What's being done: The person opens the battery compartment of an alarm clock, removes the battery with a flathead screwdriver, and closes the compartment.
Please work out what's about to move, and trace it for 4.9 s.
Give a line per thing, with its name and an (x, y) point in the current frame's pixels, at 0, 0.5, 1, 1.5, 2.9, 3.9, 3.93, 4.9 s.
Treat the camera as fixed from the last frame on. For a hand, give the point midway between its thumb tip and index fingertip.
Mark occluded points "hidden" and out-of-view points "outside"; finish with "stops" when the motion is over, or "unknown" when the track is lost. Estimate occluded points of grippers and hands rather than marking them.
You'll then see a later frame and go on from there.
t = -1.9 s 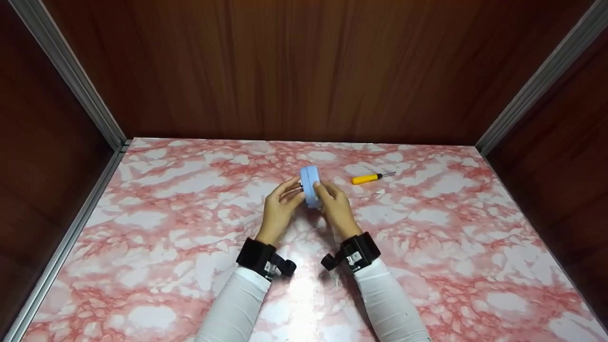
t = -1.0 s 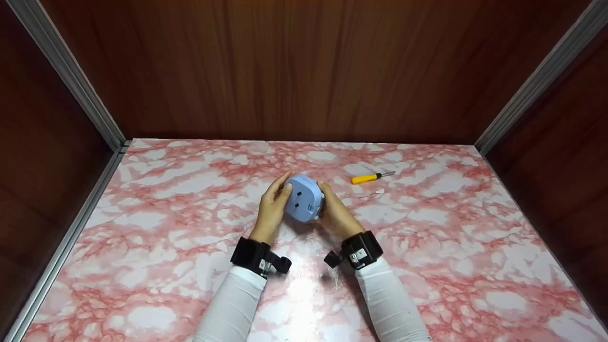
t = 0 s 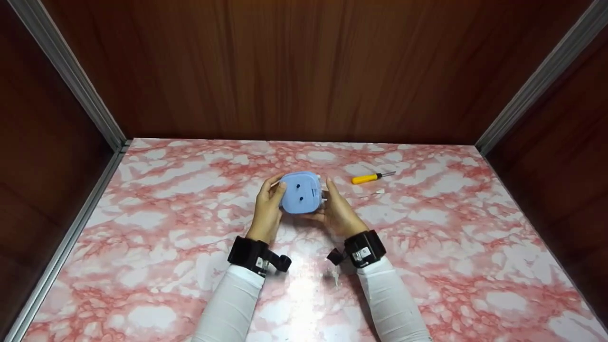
light blue alarm clock: (300, 193) (296, 187) (299, 187) (303, 186) (309, 199) (309, 204) stops
light blue battery cover: (314, 192) (307, 179) (309, 178) (310, 176) (309, 187) (308, 192) stops
left hand: (289, 176) (281, 178) (285, 179) (291, 180) (296, 186) (298, 190) stops

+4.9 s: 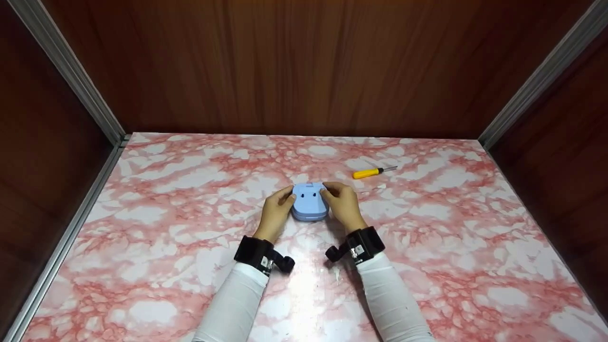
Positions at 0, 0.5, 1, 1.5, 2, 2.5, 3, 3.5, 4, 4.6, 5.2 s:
light blue battery cover: (309, 188) (309, 188) (307, 189) (306, 189) (307, 189) (305, 188) (305, 187) (303, 188) (302, 187) (309, 189) (341, 183)
right hand: (326, 183) (316, 183) (313, 186) (313, 186) (313, 187) (314, 185) (316, 185) (318, 185) (317, 185) (323, 184) (350, 178)

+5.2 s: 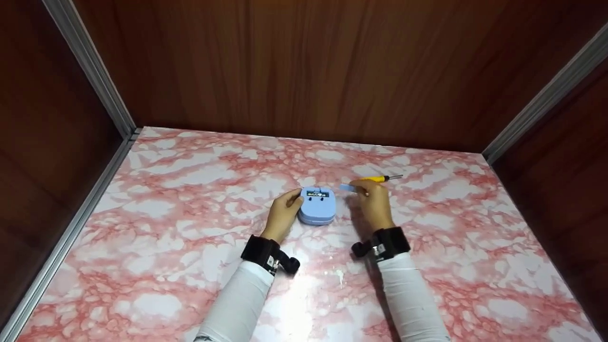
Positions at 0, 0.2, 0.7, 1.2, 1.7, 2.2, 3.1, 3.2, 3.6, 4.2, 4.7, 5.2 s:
light blue battery cover: (348, 188) (361, 188) (379, 188) (391, 189) (398, 188) (402, 190) (402, 193) (402, 193) (402, 194) (403, 196) hidden hidden
right hand: (357, 183) (368, 184) (382, 185) (398, 188) (404, 185) (410, 185) (414, 185) (414, 184) (412, 187) (409, 185) (394, 178) (374, 174)

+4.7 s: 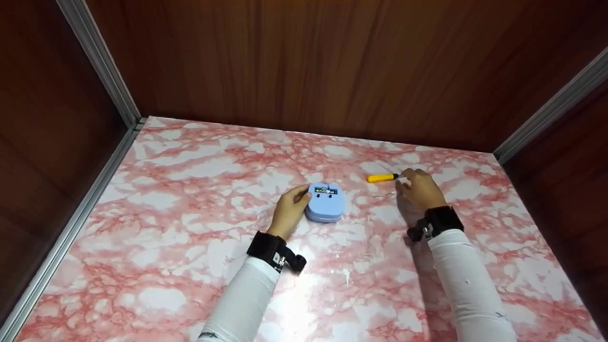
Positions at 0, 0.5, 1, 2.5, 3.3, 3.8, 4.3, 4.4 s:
yellow-handled screwdriver: (388, 177) (388, 177) (385, 178) (379, 173) (375, 173) (367, 174) (361, 176) (359, 177)
right hand: (404, 176) (383, 172) (376, 180) (378, 173) (386, 148) (390, 151) stops

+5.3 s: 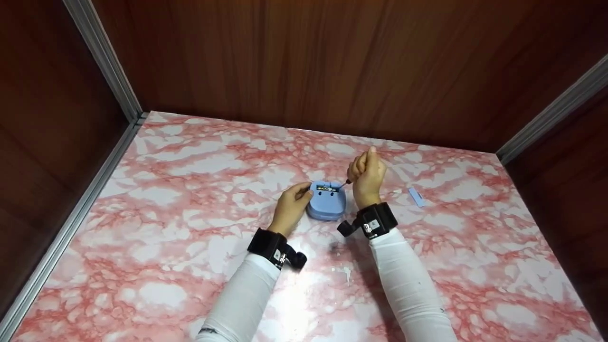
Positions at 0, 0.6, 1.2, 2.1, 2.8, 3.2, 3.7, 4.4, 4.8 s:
right hand: (373, 157) (371, 153) (376, 156) (389, 167) (392, 170) (392, 171) (393, 170) (388, 167) (384, 168)

